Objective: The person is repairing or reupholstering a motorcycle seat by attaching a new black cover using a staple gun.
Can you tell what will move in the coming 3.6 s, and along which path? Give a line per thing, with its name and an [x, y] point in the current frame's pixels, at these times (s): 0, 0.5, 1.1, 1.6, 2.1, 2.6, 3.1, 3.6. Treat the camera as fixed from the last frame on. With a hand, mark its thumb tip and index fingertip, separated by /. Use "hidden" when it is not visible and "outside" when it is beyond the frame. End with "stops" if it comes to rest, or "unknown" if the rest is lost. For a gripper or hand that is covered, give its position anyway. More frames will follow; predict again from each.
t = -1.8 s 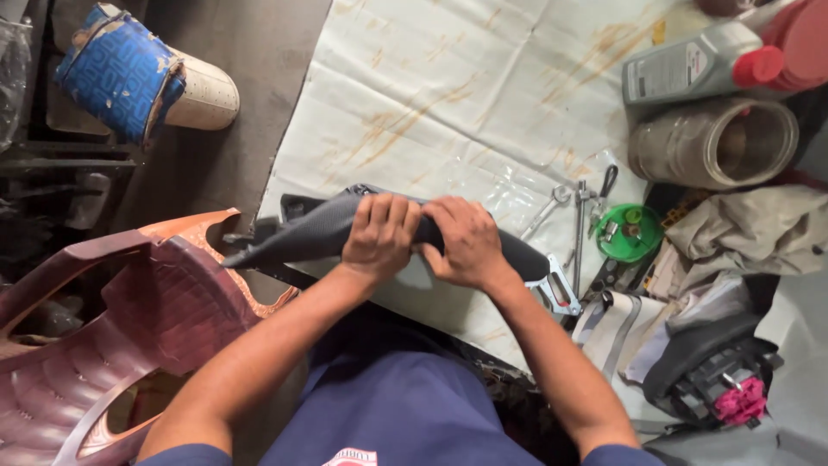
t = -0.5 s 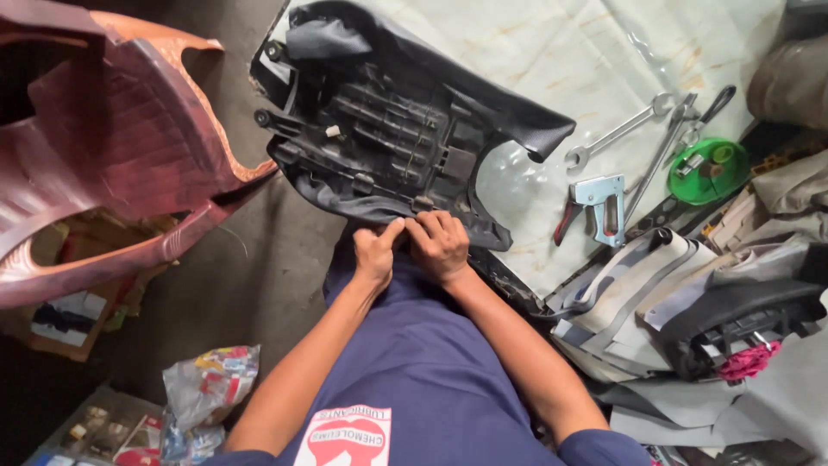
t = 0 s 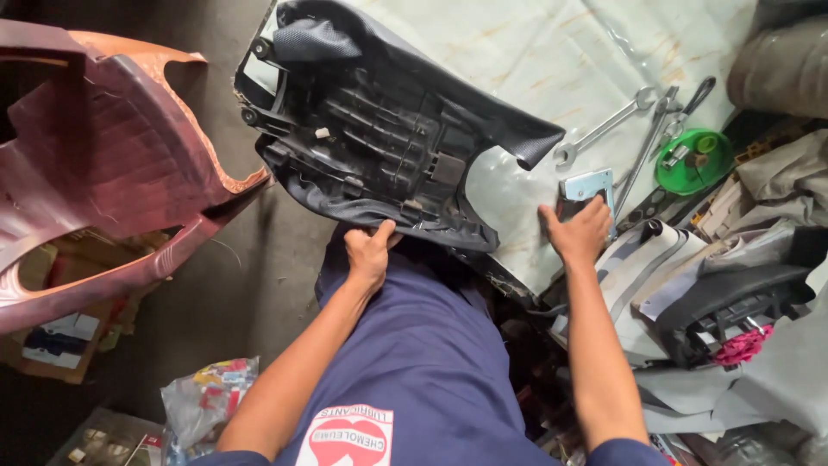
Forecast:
large black motorcycle seat: [382, 129] [382, 122] [396, 121] [393, 131] [382, 132] [376, 137] [390, 147] [406, 138]
metal staple gun: [586, 194] [438, 238] [408, 231] [424, 254] [578, 237] [599, 255] stops
left hand: [391, 218]/[392, 219] [395, 218]/[394, 211] [393, 223]/[397, 221] [400, 231]/[401, 231] [394, 221]/[397, 226] [348, 236]/[285, 198] [351, 233]/[346, 209] [410, 206]/[371, 167]
right hand: [546, 204]/[601, 194] [459, 265]/[449, 249] [430, 249]/[432, 241] [456, 280]/[443, 258] [543, 251]/[566, 242] [488, 250]/[476, 248] [495, 245]/[483, 245] [528, 242]/[502, 213]

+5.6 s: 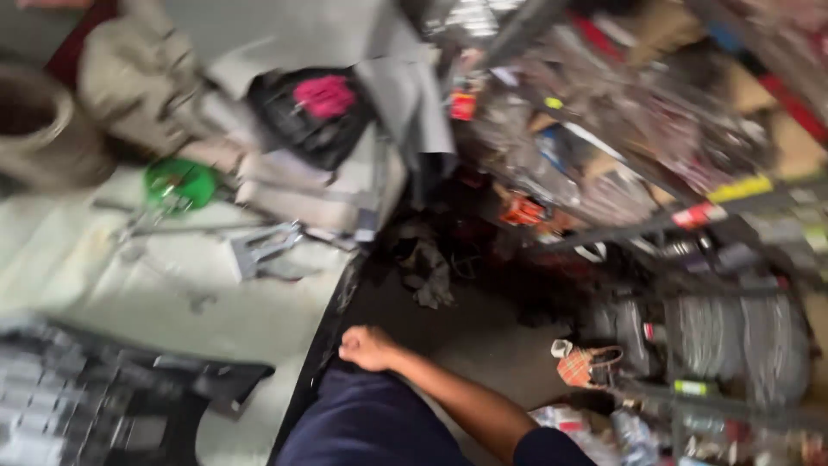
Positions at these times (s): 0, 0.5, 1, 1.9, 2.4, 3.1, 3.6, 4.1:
large black motorcycle seat: [103, 401] [103, 401] [90, 416] [55, 455] stops
small black seat with pink rag: [310, 114] [310, 114] [310, 114] [374, 51] [402, 37] [347, 89] [361, 88] [361, 88]
beige cloth: [140, 84] [140, 84] [140, 84] [140, 84] [323, 145] [373, 270] [349, 217] [341, 212]
right hand: [342, 354]/[345, 344] [387, 378]/[391, 370] [370, 232]/[373, 226] [416, 111]/[383, 114] [435, 93]/[401, 102] [347, 145]/[335, 156] [383, 235]/[349, 173] [465, 292]/[370, 246]

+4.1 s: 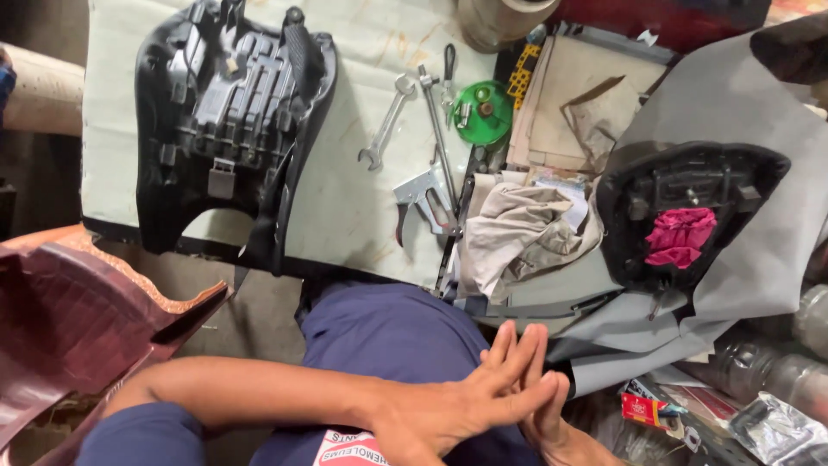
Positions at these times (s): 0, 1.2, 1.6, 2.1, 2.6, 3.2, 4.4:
large black motorcycle seat: [233, 129] [223, 121] [122, 86] [114, 91] outside [185, 87] [195, 87]
left hand: outside/[542, 371] [141, 213]/[145, 203] [87, 230]/[98, 195] [73, 239]/[78, 172] outside [74, 188]/[78, 139] [163, 98]/[149, 102]
right hand: [529, 435]/[544, 296] [310, 215]/[313, 210] [301, 203]/[296, 210] [298, 198]/[293, 186] [215, 201]/[253, 146] [222, 125]/[254, 89] [138, 21]/outside

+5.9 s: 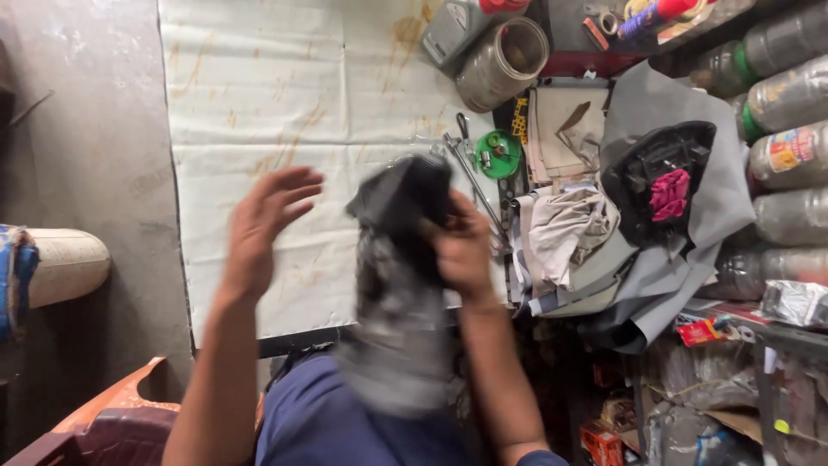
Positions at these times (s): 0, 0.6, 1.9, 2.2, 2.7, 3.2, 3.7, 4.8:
large black motorcycle seat: [404, 278] [317, 265] [374, 213] [363, 218] [368, 220] [371, 216] [378, 214] [372, 293]
left hand: [303, 211]/[315, 175] [254, 309]/[219, 263] [306, 254]/[255, 234] [290, 248]/[237, 243] [268, 251]/[248, 264] [251, 251]/[252, 273] [277, 258]/[258, 271] [320, 318]/[303, 312]
right hand: [408, 234]/[410, 198] [398, 221]/[414, 236] [326, 278]/[310, 245] [314, 266]/[293, 239] [285, 251]/[267, 238] [261, 248]/[254, 240] [248, 250]/[268, 251] [310, 319]/[305, 308]

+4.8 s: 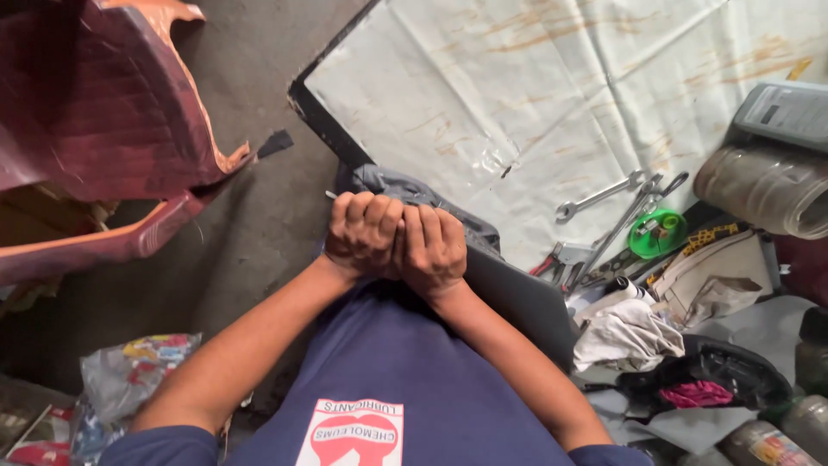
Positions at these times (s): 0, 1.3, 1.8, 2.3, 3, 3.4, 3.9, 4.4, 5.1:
large black motorcycle seat: [472, 265] [651, 402] [607, 387] [597, 367] [604, 361] [634, 402] [657, 371] [676, 358] [638, 336]
metal staple gun: [567, 263] [567, 263] [567, 263] [567, 263] [567, 263] [567, 263] [567, 263] [550, 268] [565, 429]
left hand: [407, 224]/[399, 200] [512, 445]/[478, 429] [477, 461]/[456, 441] [481, 465]/[447, 452] [512, 464]/[508, 454] outside [563, 432]/[550, 429] [585, 442]/[569, 435] [552, 462]/[540, 459]
right hand: [402, 219]/[408, 204] [512, 461]/outside [477, 389]/[476, 380] [477, 383]/[461, 381] [479, 394]/[480, 389] [514, 429]/[523, 427] [529, 392]/[548, 379] [525, 288]/[531, 274] [558, 451]/[551, 436]

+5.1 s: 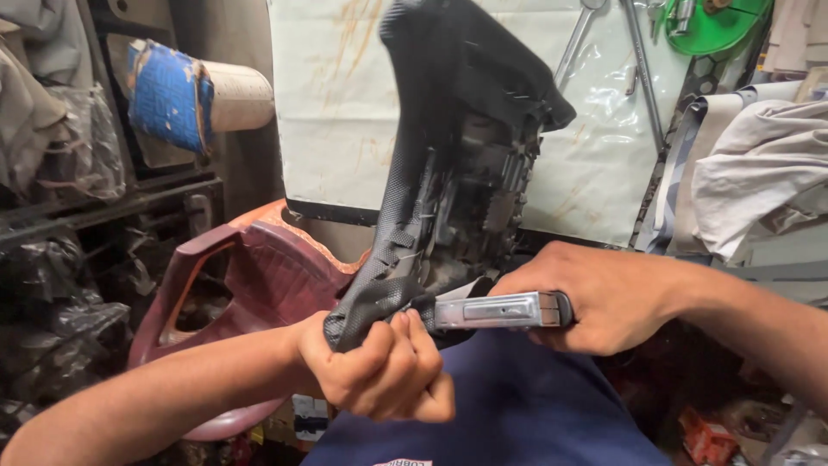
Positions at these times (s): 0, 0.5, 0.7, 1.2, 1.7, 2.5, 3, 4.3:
large black motorcycle seat: [453, 162] [475, 222] [459, 206] [477, 231] [462, 230] [530, 134] [465, 173] [458, 120]
metal staple gun: [498, 311] [484, 349] [497, 354] [491, 340] [545, 349] [579, 227] [592, 181] [592, 181]
left hand: [439, 350]/[412, 351] [450, 367]/[413, 368] [437, 359]/[400, 357] [448, 373]/[419, 373] [454, 379]/[424, 380] outside [487, 162]/[489, 86] [512, 70]/[492, 47]
right hand: [540, 341]/[516, 328] [525, 367]/[509, 346] [553, 387]/[497, 338] [518, 371]/[489, 354] [574, 381]/[534, 335] [589, 234]/[593, 214] [499, 228]/[518, 211] [498, 115]/[538, 61]

